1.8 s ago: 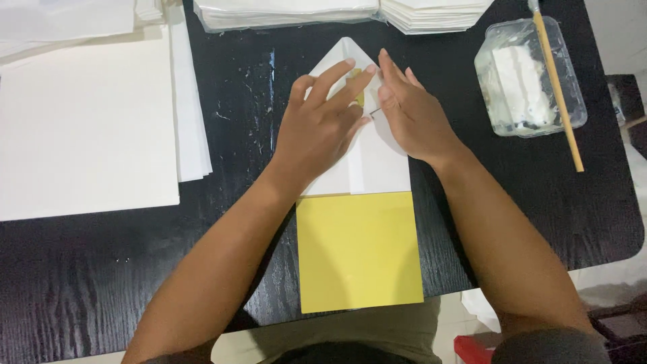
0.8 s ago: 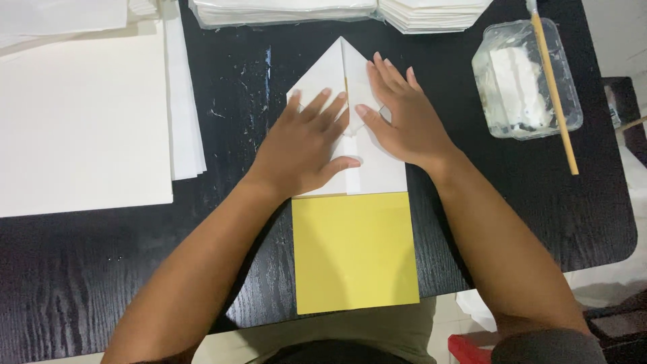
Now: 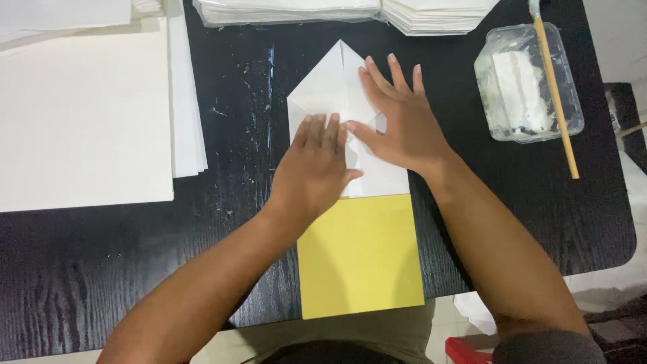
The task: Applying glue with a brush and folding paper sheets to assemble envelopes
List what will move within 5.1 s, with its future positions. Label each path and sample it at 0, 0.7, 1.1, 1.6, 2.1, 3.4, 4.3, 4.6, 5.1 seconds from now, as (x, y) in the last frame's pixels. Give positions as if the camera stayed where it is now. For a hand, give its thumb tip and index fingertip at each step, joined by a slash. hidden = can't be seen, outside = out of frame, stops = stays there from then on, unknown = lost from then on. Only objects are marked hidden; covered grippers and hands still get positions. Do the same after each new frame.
left hand: (360, 174)/(343, 125) (337, 178)/(346, 133) (328, 179)/(343, 139) (317, 129)/(313, 140) (357, 141)/(371, 60) (352, 149)/(357, 90) (361, 121)/(363, 71) (350, 167)/(356, 129) (374, 91)/(361, 47)
right hand: (348, 125)/(361, 70) (347, 129)/(359, 71) (343, 134)/(361, 70) (342, 144)/(366, 67) (345, 136)/(369, 65) (354, 133)/(377, 74) (358, 131)/(376, 78) (357, 132)/(374, 78) (372, 116)/(376, 79)

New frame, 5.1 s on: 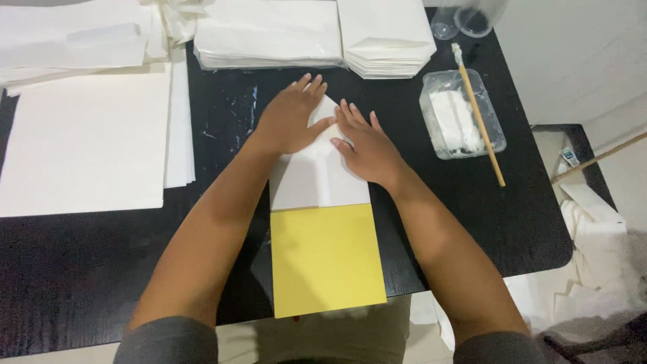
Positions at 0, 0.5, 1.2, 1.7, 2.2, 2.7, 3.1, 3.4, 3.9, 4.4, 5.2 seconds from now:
white folded paper envelope with yellow card insert: (320, 194) (323, 195) (317, 194) (318, 194) (326, 209) (327, 212) (329, 213) (326, 212) (319, 210) (331, 215) (341, 216)
left hand: (334, 119)/(325, 86) (326, 190)/(320, 149) (305, 158)/(308, 140) (308, 162)/(308, 141) (316, 172)/(309, 153) (309, 156)/(303, 143) (310, 154)/(296, 120) (313, 155)/(283, 105) (299, 138)/(280, 104) (303, 145)/(289, 136) (310, 166)/(303, 135)
right hand: (333, 138)/(336, 110) (333, 138)/(334, 111) (318, 157)/(309, 155) (316, 153)/(307, 153) (318, 147)/(310, 147) (315, 142)/(310, 135) (340, 123)/(348, 122) (330, 123)/(347, 120) (320, 147)/(327, 114) (314, 151)/(322, 116) (322, 143)/(338, 126)

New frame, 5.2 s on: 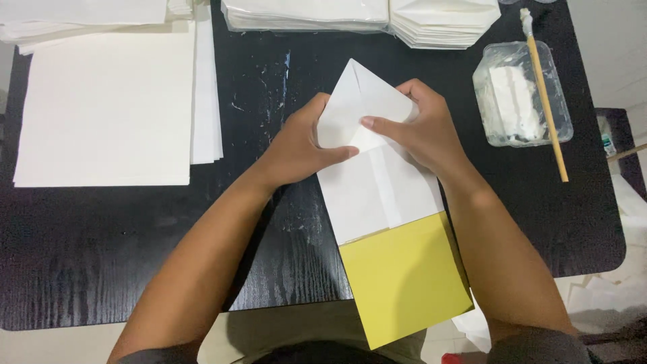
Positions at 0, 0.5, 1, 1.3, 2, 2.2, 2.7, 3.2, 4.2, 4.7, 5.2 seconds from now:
white folded paper envelope with yellow card insert: (385, 205) (374, 229) (367, 239) (368, 239) (378, 216) (379, 216) (370, 232) (377, 225) (375, 225) (376, 225) (372, 240)
left hand: (357, 149)/(349, 113) (339, 120)/(337, 112) (335, 133)/(336, 128) (338, 129)/(337, 129) (332, 113)/(338, 103) (324, 119)/(332, 109) (333, 126)/(350, 115) (344, 135)/(358, 115) (344, 141)/(345, 132) (342, 148)/(345, 136) (332, 129)/(341, 134)
right hand: (367, 122)/(386, 103) (339, 156)/(359, 133) (326, 170)/(343, 144) (328, 166)/(346, 138) (354, 133)/(375, 113) (354, 135)/(373, 116) (335, 155)/(351, 132) (349, 139)/(364, 120) (362, 119)/(363, 117) (352, 136)/(362, 118) (336, 154)/(349, 135)

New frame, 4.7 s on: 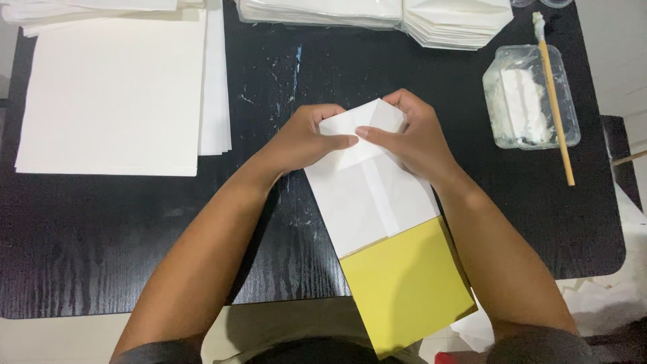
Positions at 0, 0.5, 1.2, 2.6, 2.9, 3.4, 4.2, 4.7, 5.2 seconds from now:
white folded paper envelope with yellow card insert: (384, 222) (381, 236) (381, 234) (386, 190) (383, 188) stops
long wooden glue brush: (554, 98) (554, 98) (554, 98) (554, 98) (554, 98) (554, 98) (561, 96) outside (646, 67)
left hand: (354, 143)/(356, 132) (344, 124)/(353, 130) (351, 142)/(354, 132) (375, 143)/(366, 94) (351, 127)/(360, 114) (345, 128)/(361, 121) (348, 125)/(364, 125) (349, 128)/(364, 129) (348, 129)/(366, 130)
right hand: (364, 132)/(375, 115) (348, 149)/(361, 131) (354, 145)/(365, 127) (417, 79)/(418, 83) (402, 94)/(410, 81) (397, 126)/(394, 115) (544, 106)/(529, 111) (597, 61)/(604, 52) (635, 56)/(621, 68)

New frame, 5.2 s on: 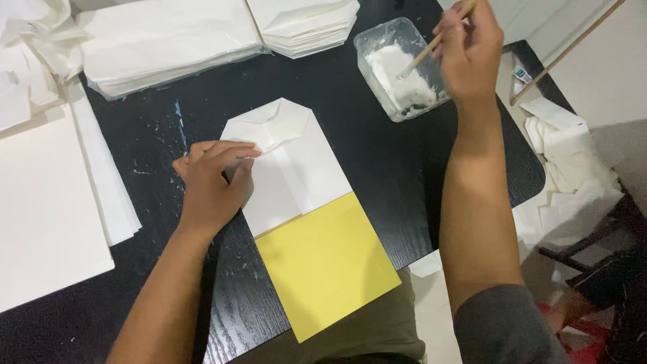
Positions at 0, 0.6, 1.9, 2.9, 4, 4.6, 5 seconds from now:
long wooden glue brush: (457, 18) (463, 25) (451, 22) (327, 84) (322, 93) stops
left hand: (244, 163)/(262, 158) (242, 163)/(261, 158) (294, 175)/(277, 130) (326, 198)/(290, 156) (326, 201)/(297, 160) (326, 200)/(299, 162) (325, 200)/(302, 162)
right hand: (451, 10)/(448, 23) (453, 27)/(446, 17) (423, 21)/(430, 14) (277, 113)/(288, 100) (282, 118)/(289, 102) (287, 117)/(298, 98) (293, 117)/(297, 99)

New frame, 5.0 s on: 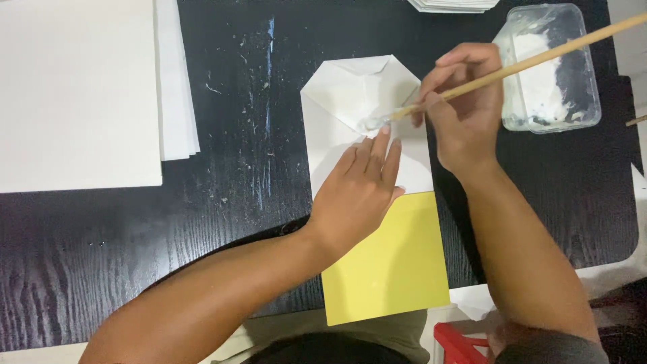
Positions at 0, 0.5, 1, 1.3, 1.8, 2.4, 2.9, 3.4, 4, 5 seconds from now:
long wooden glue brush: (508, 71) (513, 71) (496, 70) (504, 67) (510, 65) (519, 51) (481, 55) (480, 56) (494, 50) (528, 43)
left hand: (400, 189)/(396, 141) (402, 189)/(397, 145) (402, 189)/(399, 144) (403, 189)/(397, 145) (403, 190)/(397, 146) (414, 189)/(393, 172) (362, 134)/(368, 115) stops
right hand: (427, 88)/(449, 68) (441, 88)/(466, 62) (415, 84)/(440, 62) (422, 88)/(450, 60) (443, 82)/(474, 51) (467, 56)/(492, 36) (441, 59)/(457, 48) (441, 61)/(459, 47) (439, 63)/(463, 48) (450, 63)/(474, 45)

